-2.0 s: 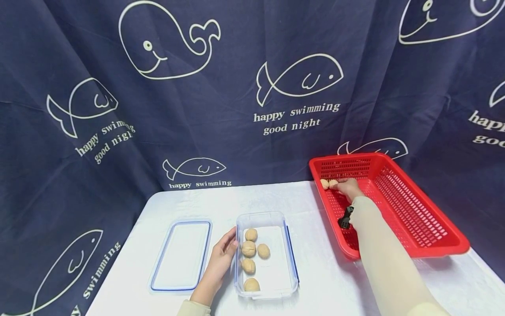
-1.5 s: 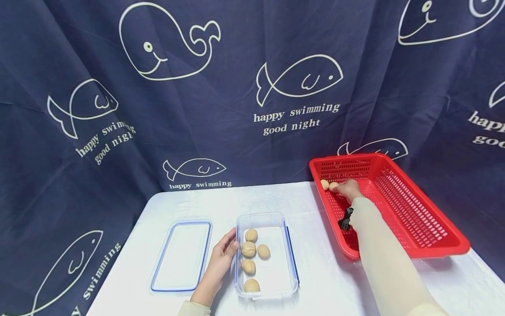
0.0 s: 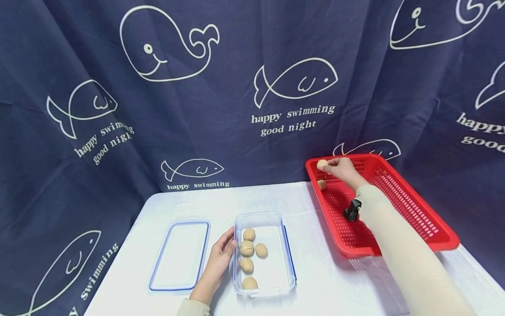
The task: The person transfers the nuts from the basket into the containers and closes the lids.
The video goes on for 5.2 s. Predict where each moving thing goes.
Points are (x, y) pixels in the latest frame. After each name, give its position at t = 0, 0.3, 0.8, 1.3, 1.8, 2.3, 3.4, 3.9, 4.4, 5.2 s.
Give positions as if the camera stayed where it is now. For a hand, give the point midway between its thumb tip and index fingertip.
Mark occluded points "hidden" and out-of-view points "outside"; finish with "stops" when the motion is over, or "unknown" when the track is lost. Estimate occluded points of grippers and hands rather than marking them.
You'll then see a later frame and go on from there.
walnut: (322, 164) (315, 162) (304, 166) (288, 180) (270, 202) (262, 220) (256, 231) (256, 234) (256, 238) (258, 237)
right hand: (329, 166) (323, 164) (312, 168) (295, 184) (277, 206) (268, 224) (264, 235) (262, 238) (263, 238) (267, 204)

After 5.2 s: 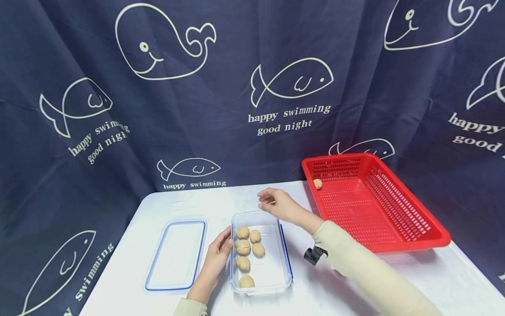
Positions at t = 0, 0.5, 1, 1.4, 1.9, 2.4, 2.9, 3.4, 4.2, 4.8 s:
walnut: (318, 183) (318, 183) (318, 183) (318, 183) (318, 183) (317, 182) (318, 183) (320, 188) (322, 178) (325, 168)
right hand: (264, 203) (284, 173) (316, 164) (326, 169) (329, 180) (326, 183) (325, 184) (324, 190) (328, 179) (330, 168)

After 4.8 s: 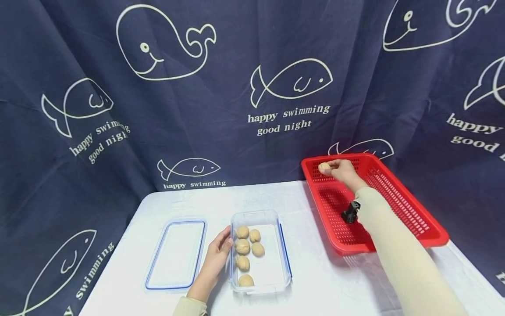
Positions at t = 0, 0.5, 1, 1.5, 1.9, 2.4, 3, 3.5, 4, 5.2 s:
walnut: (324, 168) (312, 163) (296, 168) (282, 186) (272, 208) (259, 234) (252, 254) (254, 263) (255, 268) (255, 270)
right hand: (330, 168) (318, 163) (302, 170) (287, 189) (277, 209) (263, 237) (258, 257) (260, 268) (260, 274) (255, 241)

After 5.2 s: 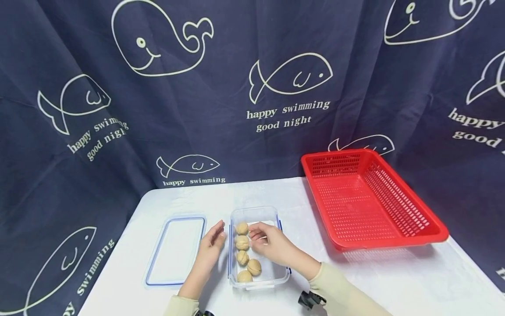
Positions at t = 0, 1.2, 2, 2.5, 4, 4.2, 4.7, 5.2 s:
clear plastic lid with blue rim: (176, 251) (178, 251) (177, 251) (176, 235) (238, 191) (241, 188) (243, 206) (251, 221)
left hand: (227, 229) (162, 241) (159, 244) (152, 232) (212, 196) (214, 194) (214, 202) (227, 210)
right hand: (254, 238) (192, 260) (191, 265) (193, 251) (274, 201) (278, 198) (282, 198) (282, 209)

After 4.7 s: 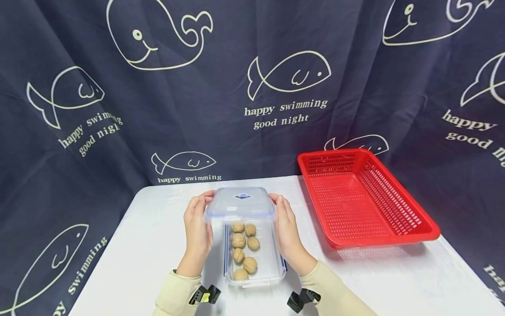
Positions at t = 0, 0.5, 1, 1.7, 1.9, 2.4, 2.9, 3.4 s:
clear plastic lid with blue rim: (241, 204) (248, 219) (252, 233) (253, 240) stops
left hand: (211, 200) (224, 208) (231, 221) (232, 229) (232, 229) (230, 236) stops
right hand: (280, 197) (279, 207) (281, 224) (279, 229) unknown

